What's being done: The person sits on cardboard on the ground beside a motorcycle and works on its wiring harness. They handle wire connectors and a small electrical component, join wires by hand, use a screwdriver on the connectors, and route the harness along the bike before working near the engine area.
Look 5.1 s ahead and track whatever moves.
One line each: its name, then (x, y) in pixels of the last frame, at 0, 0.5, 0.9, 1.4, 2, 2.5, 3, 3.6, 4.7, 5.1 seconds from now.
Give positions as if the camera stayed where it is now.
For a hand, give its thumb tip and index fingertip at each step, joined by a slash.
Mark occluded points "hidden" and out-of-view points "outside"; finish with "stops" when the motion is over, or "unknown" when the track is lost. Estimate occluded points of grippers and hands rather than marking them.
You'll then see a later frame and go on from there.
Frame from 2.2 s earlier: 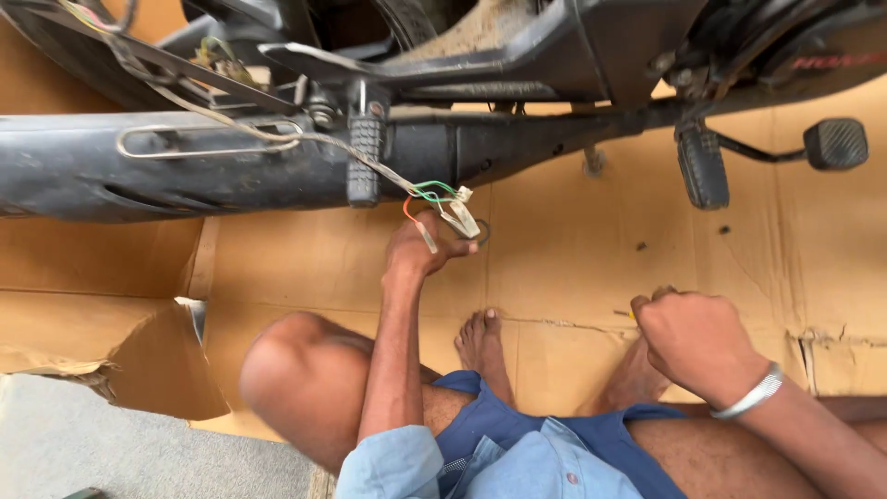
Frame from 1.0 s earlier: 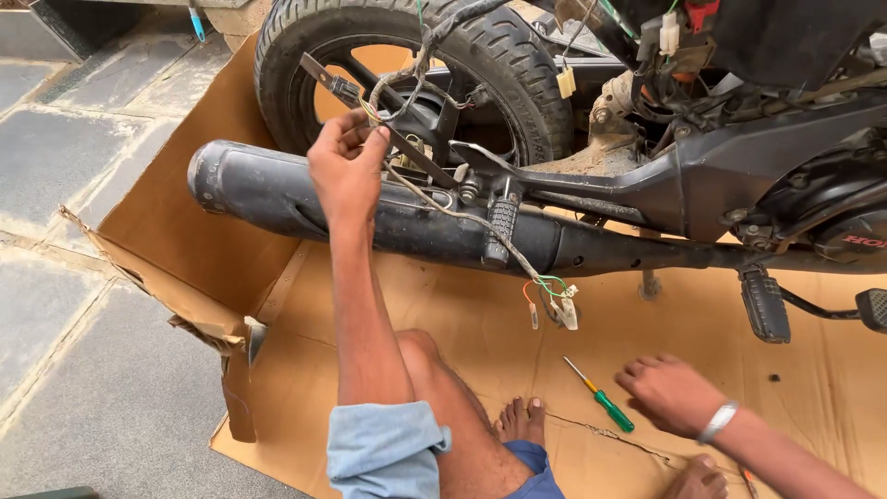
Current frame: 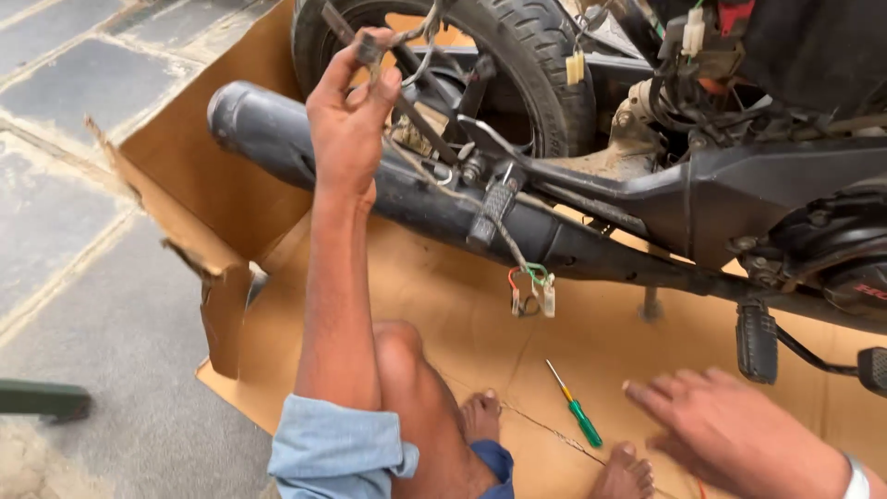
wiring harness with connectors: (405, 49) (421, 29) (414, 32) (414, 27) (413, 30) (411, 32) (407, 36) (438, 42) stops
left hand: (397, 76)/(381, 39) (421, 98)/(416, 45) (404, 95)/(394, 56) (396, 100)/(389, 68) (386, 101)/(385, 71) (380, 101)/(382, 68) (347, 68)/(304, 69) (518, 95)/(453, 64) (494, 129)/(504, 99) (476, 116)/(498, 99)
right hand: (656, 451)/(630, 388) (698, 409)/(689, 358) (673, 383)/(669, 337) (667, 382)/(670, 342) (673, 400)/(676, 360) (674, 408)/(676, 371) (671, 402)/(667, 360) (659, 387)/(651, 343) stops

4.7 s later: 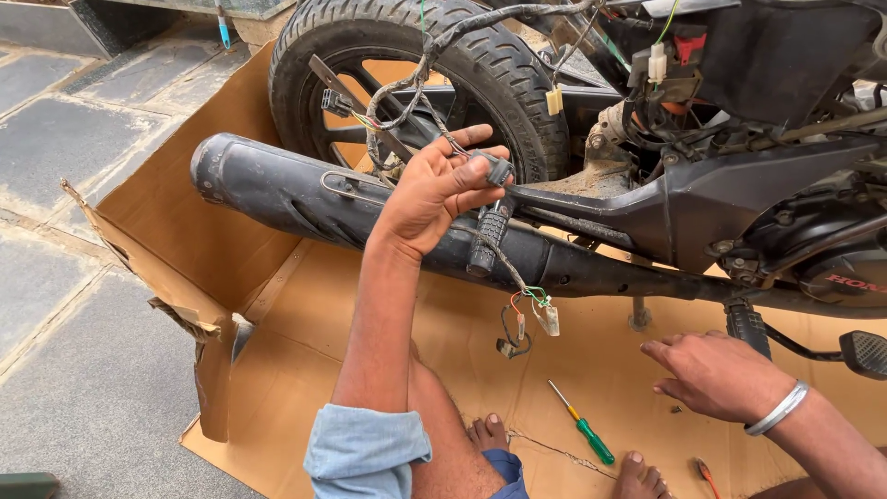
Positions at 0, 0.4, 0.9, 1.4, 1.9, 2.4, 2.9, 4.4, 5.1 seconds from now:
wiring harness with connectors: (420, 76) (416, 81) (418, 77) (417, 71) (424, 56) (418, 52) (418, 62) (423, 53) (438, 61)
left hand: (482, 161)/(486, 131) (461, 149)/(479, 131) (457, 144)/(471, 130) (359, 90)/(334, 80) (383, 20)/(391, 20) outside outside (395, 6)/(397, 7) (514, 125)/(485, 116)
right hand: (661, 389)/(647, 347) (664, 393)/(651, 349) (664, 395)/(649, 350) (667, 393)/(652, 348) (671, 402)/(661, 360) (677, 410)/(664, 366) (671, 409)/(662, 369) (676, 404)/(662, 362) (670, 406)/(652, 360)

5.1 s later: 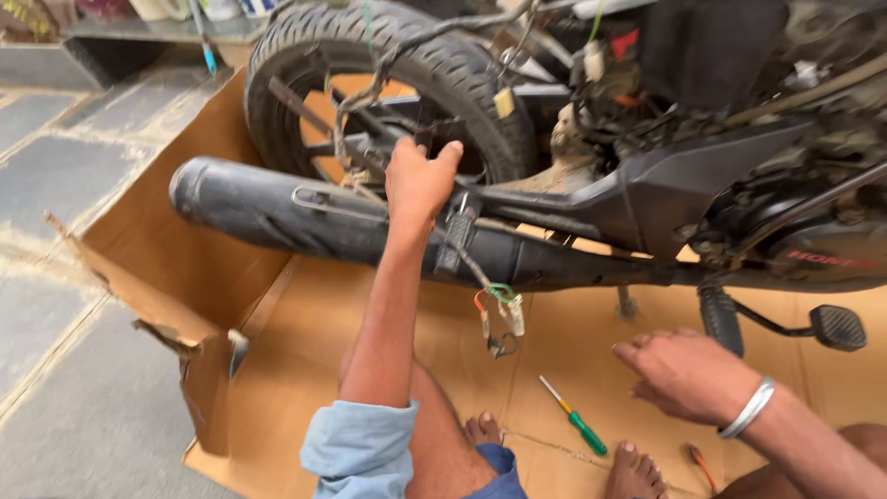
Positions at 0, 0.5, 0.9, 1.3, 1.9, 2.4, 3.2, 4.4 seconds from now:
wiring harness with connectors: (378, 80) (364, 89) (369, 97) (369, 97) (377, 92) (379, 92) (376, 86) (380, 69)
left hand: (459, 133)/(433, 127) (444, 129)/(443, 127) (397, 151)/(377, 147) (494, 119)/(467, 105) (481, 97)/(502, 89) (486, 95)/(504, 78) (488, 94)/(506, 71) (505, 71)/(514, 81)
right hand: (642, 393)/(622, 348) (637, 391)/(624, 354) (631, 388)/(618, 349) (619, 329)/(611, 298) (604, 283)/(609, 263) (596, 296)/(597, 278) (600, 298)/(604, 283) (604, 302)/(614, 289)

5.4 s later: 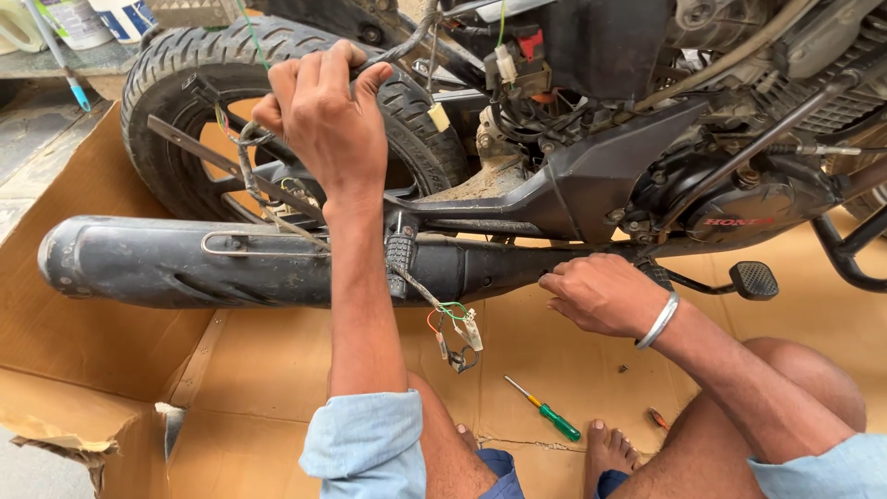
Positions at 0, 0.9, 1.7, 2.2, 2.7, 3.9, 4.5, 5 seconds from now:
wiring harness with connectors: (284, 108) (285, 108) (309, 84) (301, 136) (306, 138) (324, 76) (303, 77) (342, 258)
left hand: (391, 59)/(359, 55) (349, 59)/(348, 56) (316, 137)/(307, 83) (322, 137)/(309, 135) (336, 148)/(308, 110) (340, 135)/(321, 84) (320, 145)/(299, 113) (311, 143)/(301, 146)
right hand: (554, 306)/(561, 293) (555, 312)/(562, 298) (704, 36)/(686, 42) unknown

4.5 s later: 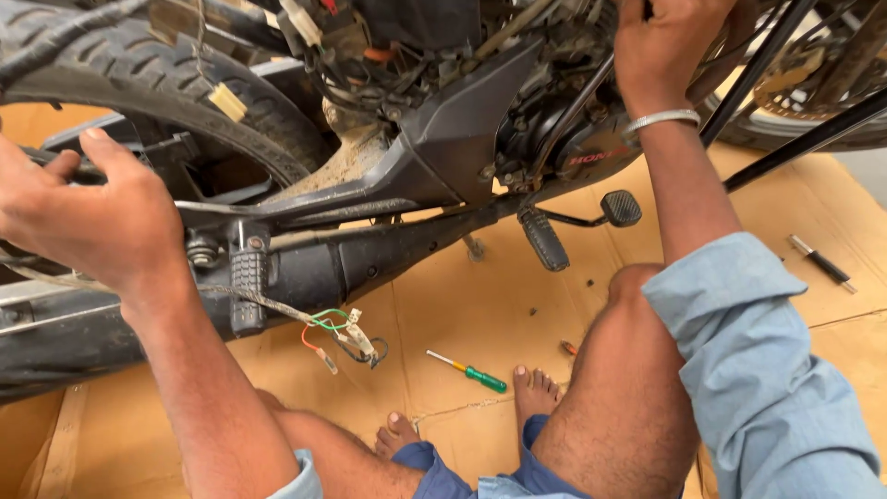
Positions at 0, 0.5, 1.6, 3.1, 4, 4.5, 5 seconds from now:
green and yellow screwdriver: (468, 370) (468, 370) (728, 59) (728, 30) (682, 40) stops
wiring harness with connectors: (21, 76) (197, 295) (254, 286) stops
left hand: (96, 165)/(37, 130) (91, 165)/(80, 171) (537, 108)/(517, 135) (621, 11)/(619, 6) (607, 16)/(620, 13) (613, 8)/(624, 6) (617, 15)/(629, 30)

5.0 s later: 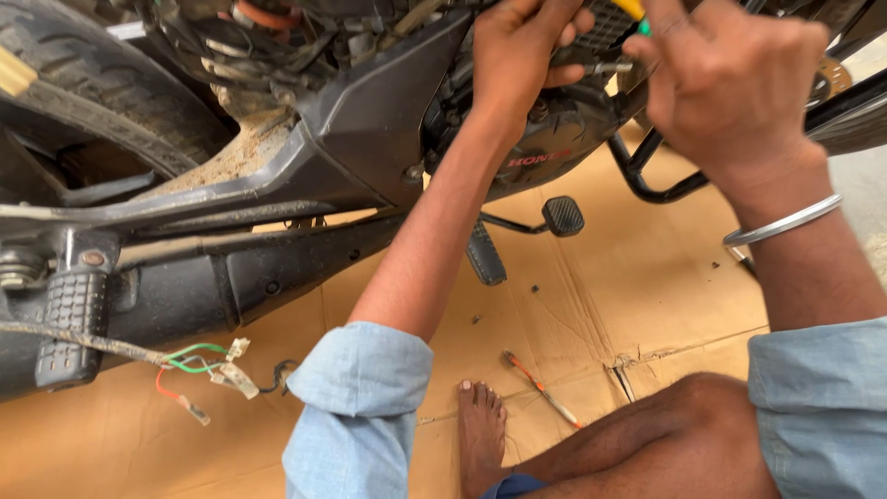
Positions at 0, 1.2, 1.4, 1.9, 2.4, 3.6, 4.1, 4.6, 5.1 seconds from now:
green and yellow screwdriver: (643, 19) outside outside outside (717, 7) (711, 32) (693, 23) (684, 14) outside
kick-start lever: hidden outside outside (609, 65) (515, 204) (469, 251) stops
left hand: outside/(585, 10) outside (600, 18)/outside (621, 88)/(565, 80) (540, 153)/(495, 194) outside outside outside outside
right hand: (643, 44)/outside (706, 18)/outside (709, 3)/outside outside (712, 36)/outside (717, 61)/(730, 17) (700, 42)/outside (693, 35)/outside (699, 30)/outside

